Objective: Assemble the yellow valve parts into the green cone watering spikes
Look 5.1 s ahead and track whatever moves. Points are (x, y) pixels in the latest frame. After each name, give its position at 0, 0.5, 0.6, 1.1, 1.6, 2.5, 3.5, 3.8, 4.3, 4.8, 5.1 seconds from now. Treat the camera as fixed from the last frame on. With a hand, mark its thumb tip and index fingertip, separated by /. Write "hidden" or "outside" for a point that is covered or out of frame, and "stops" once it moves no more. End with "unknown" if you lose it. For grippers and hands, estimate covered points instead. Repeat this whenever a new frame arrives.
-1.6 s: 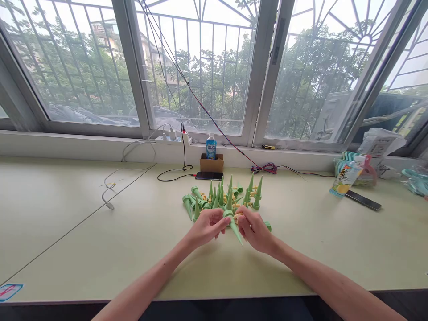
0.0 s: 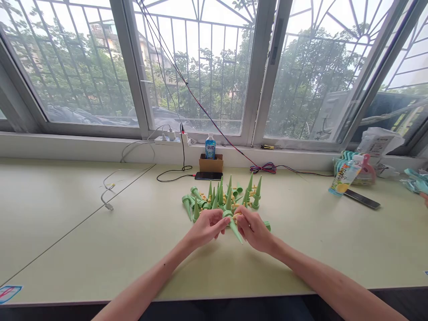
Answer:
green cone watering spike with yellow valve: (233, 225) (233, 225) (233, 225) (233, 228) (230, 229) (231, 220) (232, 218) (232, 217) (234, 214) (231, 219) (232, 221)
left hand: (231, 218)/(219, 229) (232, 219)/(219, 229) (232, 218)/(219, 228) (232, 219)/(220, 227) (231, 221)/(224, 219) (228, 212)/(228, 233) (231, 227)/(225, 230) (231, 226)/(225, 230) (231, 215)/(225, 229) (231, 216)/(227, 234) (235, 226)/(229, 232)
right hand: (238, 215)/(239, 225) (238, 215)/(239, 225) (238, 215)/(240, 225) (237, 215)/(242, 227) (236, 215)/(245, 229) (239, 213)/(242, 226) (237, 210)/(248, 226) (237, 209)/(247, 225) (240, 206)/(243, 222) (237, 211)/(242, 225) (237, 209)/(244, 229)

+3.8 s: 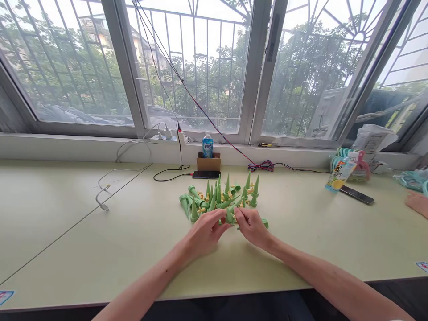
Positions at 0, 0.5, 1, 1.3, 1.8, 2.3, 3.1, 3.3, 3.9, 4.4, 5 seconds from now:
left hand: (229, 224)/(223, 228) (228, 213)/(223, 228) (229, 215)/(225, 232) (233, 224)/(227, 231) (227, 210)/(227, 229) (228, 215)/(223, 230) (235, 223)/(225, 231) (233, 224)/(229, 233) stops
right hand: (235, 208)/(244, 223) (237, 204)/(241, 220) (235, 210)/(240, 223) (235, 207)/(242, 227) (241, 207)/(245, 223) (235, 214)/(240, 227) (234, 212)/(244, 226) (233, 215)/(244, 228) (232, 216)/(243, 228) (226, 225)/(241, 231) (226, 229)/(241, 234)

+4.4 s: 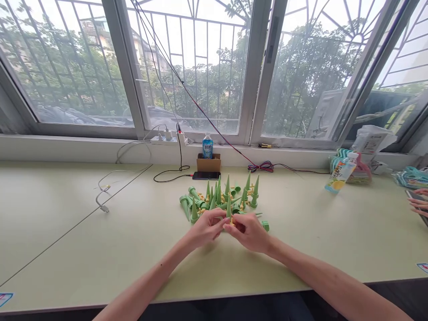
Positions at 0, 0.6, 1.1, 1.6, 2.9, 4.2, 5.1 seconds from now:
green cone watering spike with yellow valve: (229, 213) (228, 216) (228, 217) (229, 213) (228, 214) (203, 201) (190, 214)
left hand: (232, 219)/(226, 230) (231, 223)/(224, 234) (232, 223)/(223, 235) (231, 219)/(223, 228) (227, 218)/(225, 224) (205, 207)/(199, 214) (192, 217)/(185, 225)
right hand: (226, 226)/(241, 232) (226, 231)/(241, 235) (226, 231)/(240, 236) (224, 228)/(240, 232) (223, 232)/(238, 234) (223, 228)/(234, 235) (223, 232)/(232, 238)

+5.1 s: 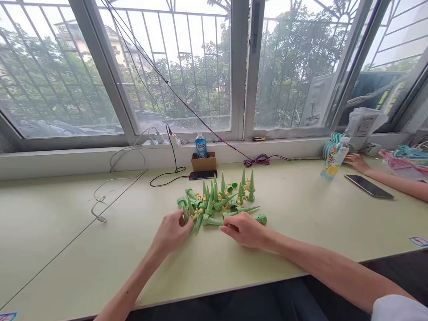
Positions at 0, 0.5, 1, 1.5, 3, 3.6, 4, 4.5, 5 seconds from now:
left hand: (191, 218)/(185, 226) (194, 217)/(190, 223) (186, 211)/(179, 216) (202, 227)/(193, 241) (201, 225)/(193, 241) stops
right hand: (223, 228)/(233, 234) (222, 229)/(233, 235) (223, 230)/(234, 235) (223, 230)/(234, 236) (209, 188)/(206, 189) (216, 187)/(212, 193) (219, 189)/(212, 194) (215, 189)/(211, 194) (215, 194)/(209, 200)

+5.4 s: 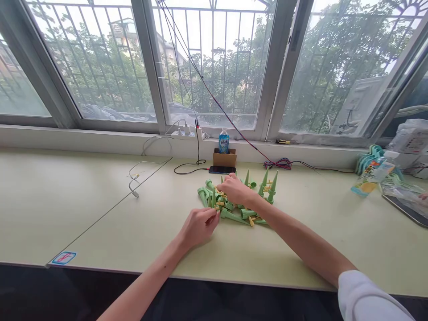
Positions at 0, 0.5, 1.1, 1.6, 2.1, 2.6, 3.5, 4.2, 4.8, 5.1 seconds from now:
green cone watering spike with yellow valve: (219, 193) (221, 195) (220, 196) (220, 197) (220, 197) (219, 197) (220, 196) (221, 199) (214, 205) (213, 205)
left hand: (217, 213)/(208, 226) (217, 214)/(208, 226) (217, 213)/(209, 226) (217, 213)/(209, 226) (215, 209)/(207, 223) (211, 204)/(207, 204) (212, 205)/(208, 209) (214, 207)/(207, 216) (211, 203)/(213, 208) (210, 204)/(213, 206)
right hand: (232, 191)/(226, 196) (232, 192)/(228, 197) (231, 193)/(227, 198) (231, 194)/(227, 199) (230, 195)/(225, 199) (230, 195)/(226, 201) (226, 195)/(225, 198) (225, 194)/(224, 198) (226, 214)/(221, 213) (227, 212)/(219, 212)

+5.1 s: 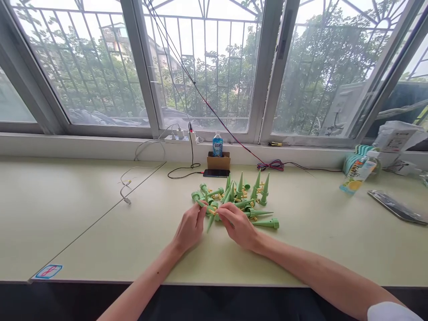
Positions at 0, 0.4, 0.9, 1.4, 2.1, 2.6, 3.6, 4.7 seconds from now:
green cone watering spike with yellow valve: (207, 209) (208, 208) (208, 208) (211, 211) (210, 218) (211, 218) (210, 216) (210, 214)
left hand: (204, 208)/(208, 211) (204, 208)/(207, 210) (203, 207)/(206, 209) (210, 213)/(212, 212) (214, 220)/(217, 218) (214, 223)/(217, 224) (214, 218)/(216, 217) (213, 217)/(212, 215)

